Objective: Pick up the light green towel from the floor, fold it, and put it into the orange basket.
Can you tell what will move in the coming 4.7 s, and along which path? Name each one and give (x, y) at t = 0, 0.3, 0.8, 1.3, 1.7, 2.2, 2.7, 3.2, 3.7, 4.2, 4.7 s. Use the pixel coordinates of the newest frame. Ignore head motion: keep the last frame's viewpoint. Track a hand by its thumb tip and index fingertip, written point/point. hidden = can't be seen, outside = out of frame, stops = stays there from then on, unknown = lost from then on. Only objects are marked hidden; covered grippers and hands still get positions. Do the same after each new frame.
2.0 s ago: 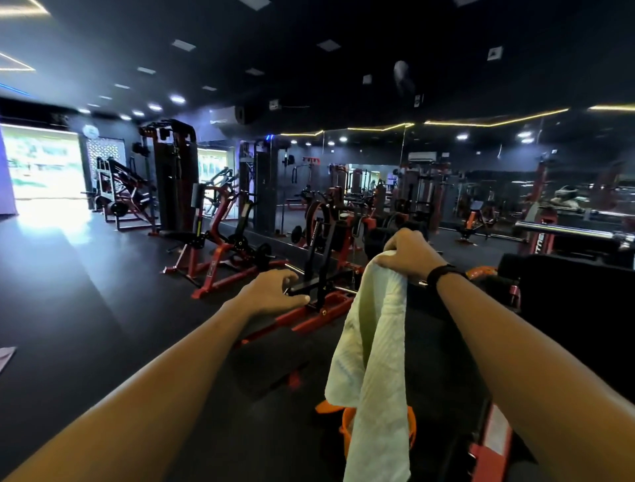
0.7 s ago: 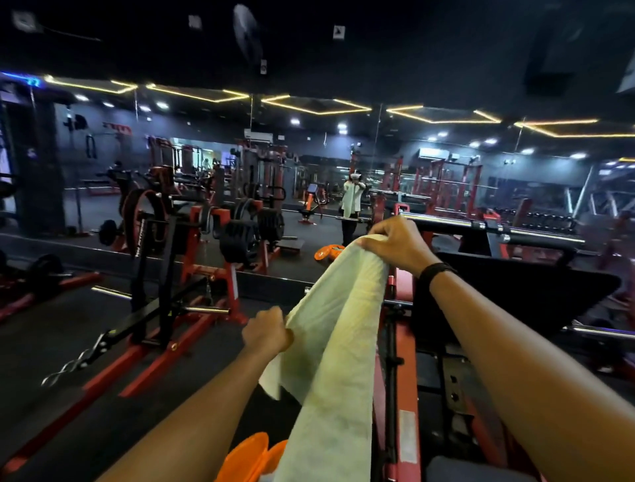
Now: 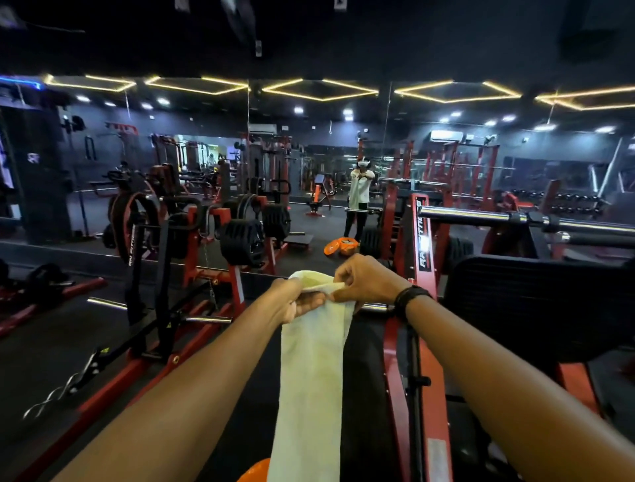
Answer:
light green towel: (313, 383) (307, 357) (292, 342) (277, 307) (280, 342) (278, 333) (288, 287) (285, 309) (295, 311) (303, 317) (290, 343)
left hand: (305, 293)/(313, 291) (273, 273)/(274, 273) (284, 267)/(280, 263) (274, 313)/(276, 306) (261, 293)/(255, 281) (261, 288)/(257, 288) (271, 270)/(273, 266) (273, 288)/(266, 262) (271, 296)/(274, 283) (283, 294)/(287, 272) (265, 330)/(263, 322)
right hand: (326, 298)/(335, 297) (345, 280)/(356, 282) (355, 284)/(351, 274) (318, 306)/(318, 300) (325, 293)/(338, 266) (325, 287)/(335, 286) (331, 261)/(332, 259) (329, 302)/(353, 266) (327, 305)/(332, 295) (339, 315)/(331, 293) (317, 341)/(319, 335)

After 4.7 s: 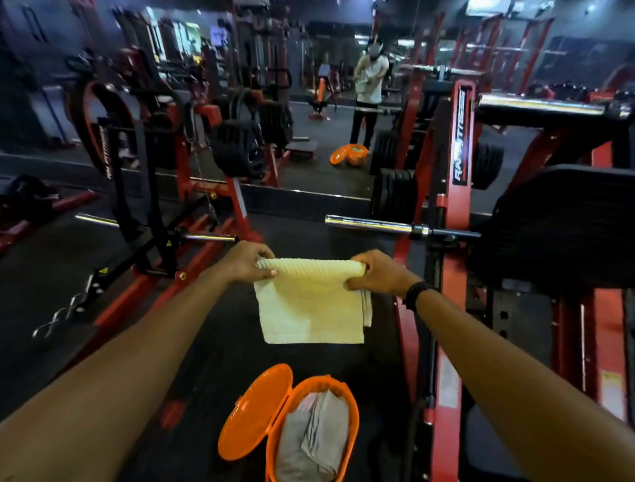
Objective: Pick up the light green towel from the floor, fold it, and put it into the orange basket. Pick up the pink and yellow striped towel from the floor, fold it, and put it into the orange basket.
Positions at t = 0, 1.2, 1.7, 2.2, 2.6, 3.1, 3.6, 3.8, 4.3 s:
light green towel: (313, 300) (299, 452) (300, 451) (302, 450) (303, 421) hidden hidden hidden hidden
left hand: (275, 273)/(271, 261) outside unknown
right hand: (346, 288)/(347, 279) (326, 435)/(332, 421) outside/(310, 437) (307, 477)/(312, 434) (327, 385)/(339, 361) (359, 245)/(373, 226) (386, 177)/(398, 152) (374, 170)/(385, 145) (245, 159)/(256, 125)

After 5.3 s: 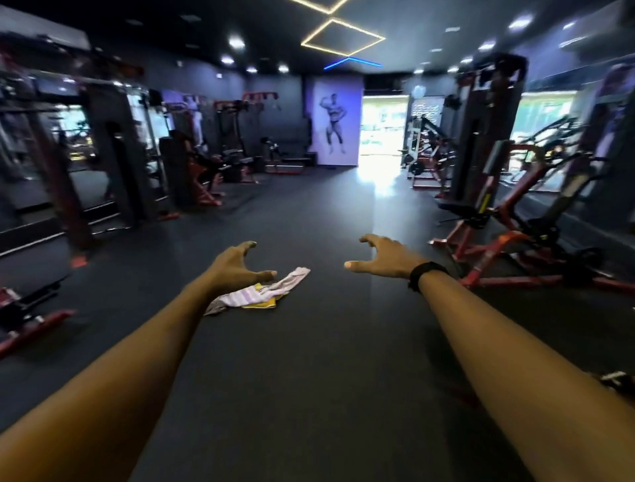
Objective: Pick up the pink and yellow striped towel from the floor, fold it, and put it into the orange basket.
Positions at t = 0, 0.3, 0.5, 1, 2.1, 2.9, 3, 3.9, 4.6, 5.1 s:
pink-purple and pale yellow striped towel: (253, 294) (253, 294) (253, 294) (253, 294) (253, 294) (253, 294) (253, 294) (253, 294) (249, 264) (263, 206)
left hand: (276, 274)/(256, 243) (242, 256)/(221, 233) (236, 233)/(214, 215) (233, 206)/(215, 193) (223, 177)/(213, 171) (230, 203)/(224, 202) (230, 209)/(225, 208) (243, 283)/(240, 284) (241, 252)/(236, 252) (249, 192)/(244, 189)
right hand: (346, 266)/(361, 240) (298, 240)/(308, 220) (288, 216)/(296, 202) (270, 194)/(275, 183) (245, 172)/(250, 167) (245, 199)/(250, 197) (244, 205)/(249, 203) (257, 292)/(261, 293) (255, 251)/(256, 251) (267, 185)/(267, 185)

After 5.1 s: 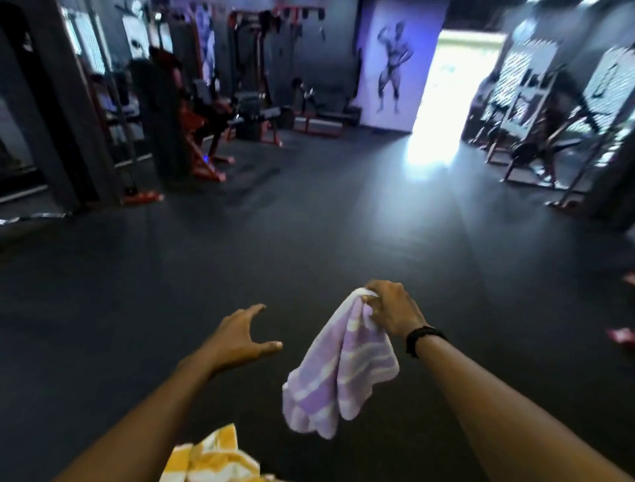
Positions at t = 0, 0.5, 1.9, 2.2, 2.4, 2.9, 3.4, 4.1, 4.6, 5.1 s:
pink-purple and pale yellow striped towel: (339, 366) (602, 439) hidden hidden hidden hidden hidden hidden hidden hidden
left hand: (288, 339)/(268, 296) (533, 284)/(502, 195) unknown
right hand: (376, 294)/(377, 299) outside unknown

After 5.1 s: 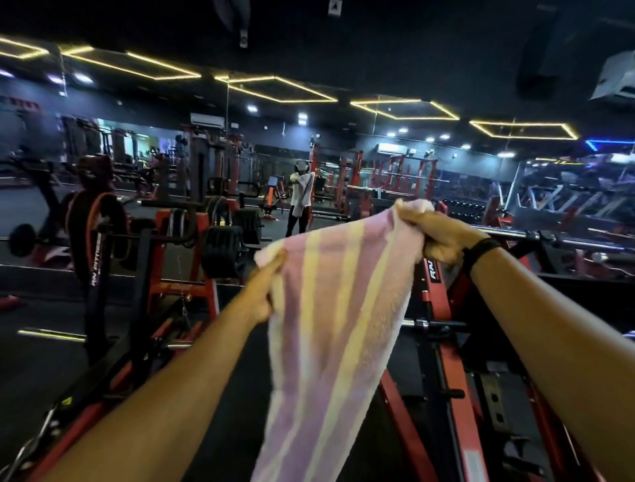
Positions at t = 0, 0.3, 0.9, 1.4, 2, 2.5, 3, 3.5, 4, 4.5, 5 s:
pink-purple and pale yellow striped towel: (332, 328) (333, 341) (326, 349) (313, 353) (304, 362) (310, 322) (291, 368) (292, 343) (300, 331) (320, 368) (331, 343)
left hand: (292, 255)/(296, 264) (291, 221)/(288, 228) (270, 226)/(263, 226) (259, 230)/(246, 223) (250, 255)/(238, 251) (271, 250)/(268, 244) (240, 248)/(243, 255) (242, 278)/(233, 234) (251, 278)/(241, 269) (288, 266)/(280, 270) (328, 264)/(312, 236)
right hand: (392, 211)/(387, 223) (407, 248)/(400, 243) (408, 237)/(399, 230) (393, 237)/(398, 222) (391, 260)/(398, 261) (394, 255)/(391, 249) (356, 275)/(359, 273) (360, 285)/(365, 257) (373, 285)/(381, 283) (341, 268)/(358, 271) (333, 280)/(339, 253)

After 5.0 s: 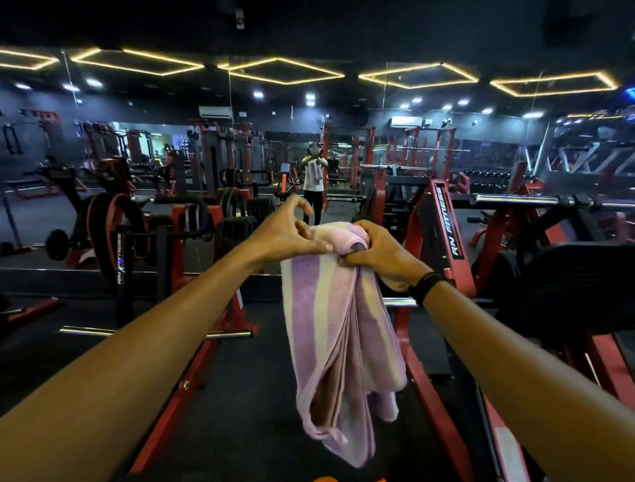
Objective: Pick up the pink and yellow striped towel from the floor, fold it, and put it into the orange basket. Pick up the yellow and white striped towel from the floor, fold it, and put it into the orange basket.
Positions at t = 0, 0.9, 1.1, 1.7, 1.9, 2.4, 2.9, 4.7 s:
pink-purple and pale yellow striped towel: (339, 333) (340, 309) (354, 297) (465, 354) (472, 379) (447, 442) outside (399, 450)
left hand: (330, 250)/(313, 220) (280, 212)/(262, 224) (262, 233)/(251, 244) (300, 299)/(288, 295) (323, 335)/(311, 327) (356, 393)/(350, 386) (362, 477)/(359, 474) (387, 405)/(374, 373)
right hand: (339, 266)/(343, 237) (381, 323)/(370, 314) (383, 289)/(384, 288) (420, 317)/(438, 320) (434, 340)/(447, 341) (433, 414)/(442, 415) outside (409, 398)/(412, 371)

